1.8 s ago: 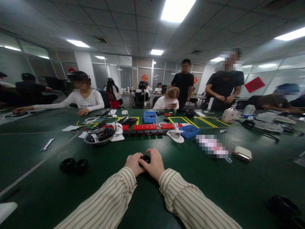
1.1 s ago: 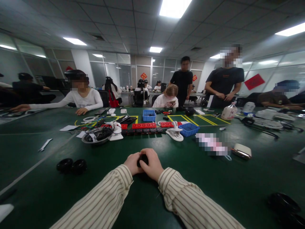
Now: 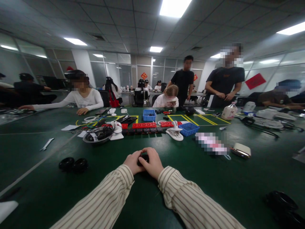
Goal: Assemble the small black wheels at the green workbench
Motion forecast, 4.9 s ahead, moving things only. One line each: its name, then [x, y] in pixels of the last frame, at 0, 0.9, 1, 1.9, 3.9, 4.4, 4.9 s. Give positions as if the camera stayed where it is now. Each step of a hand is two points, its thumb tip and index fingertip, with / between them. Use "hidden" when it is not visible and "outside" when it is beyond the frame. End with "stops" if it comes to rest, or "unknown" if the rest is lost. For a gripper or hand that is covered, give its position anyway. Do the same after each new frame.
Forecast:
left hand: [145, 168]/[145, 153] [143, 168]/[145, 159] [144, 168]/[145, 157] [143, 168]/[146, 158] [144, 168]/[146, 156] [144, 167]/[145, 159] [145, 168]/[146, 156]
right hand: [141, 159]/[142, 153] [143, 162]/[139, 158] [142, 159]/[141, 153] [143, 161]/[139, 154] [142, 161]/[140, 157] [143, 161]/[141, 159] [141, 160]/[141, 155]

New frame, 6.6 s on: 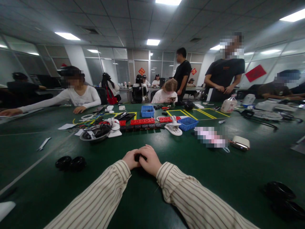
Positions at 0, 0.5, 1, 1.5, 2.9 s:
right hand: [141, 157]/[135, 155] [139, 155]/[141, 152] [143, 158]/[136, 156] [139, 155]/[140, 152] [141, 157]/[137, 152]

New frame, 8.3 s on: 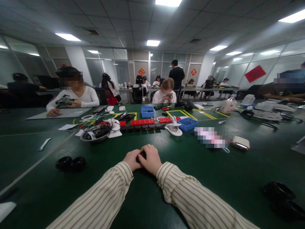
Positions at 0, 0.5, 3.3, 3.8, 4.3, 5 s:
right hand: [140, 155]/[142, 153] [141, 155]/[140, 150] [141, 136]/[131, 137] [138, 153]/[143, 153] [139, 157]/[144, 149] [141, 159]/[139, 157]

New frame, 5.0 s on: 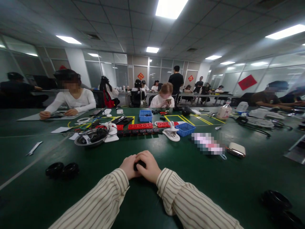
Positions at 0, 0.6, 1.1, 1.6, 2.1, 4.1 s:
small black wheel: [140, 165] [139, 165] [139, 162] [139, 166] [141, 162] [147, 156]
right hand: [138, 166]/[136, 163] [139, 164]/[139, 160] [137, 164]/[139, 156] [140, 167]/[137, 162] [134, 166]/[139, 158] [145, 155]/[147, 149]

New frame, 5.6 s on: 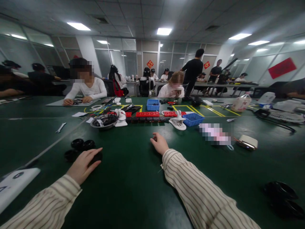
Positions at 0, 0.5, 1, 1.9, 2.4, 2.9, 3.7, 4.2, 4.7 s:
small black wheel: [96, 156] [55, 146] [68, 153] [72, 153] stops
small black wheel: [280, 191] hidden hidden hidden [279, 192] [218, 163] [150, 143] stops
left hand: [99, 158]/[101, 149] [64, 147]/[52, 143] [75, 153]/[68, 149] [178, 166]/[174, 152] [177, 167]/[174, 154] [176, 169]/[174, 154] [150, 148]/[150, 146] [150, 152]/[152, 142] [151, 149]/[149, 144]
right hand: [151, 139]/[152, 134] [151, 140]/[152, 136] [152, 140]/[152, 135] [209, 113]/[204, 111] [275, 183]/[295, 191] [213, 165]/[218, 166] [147, 143]/[151, 141] [147, 147]/[150, 140] [149, 141]/[149, 138]

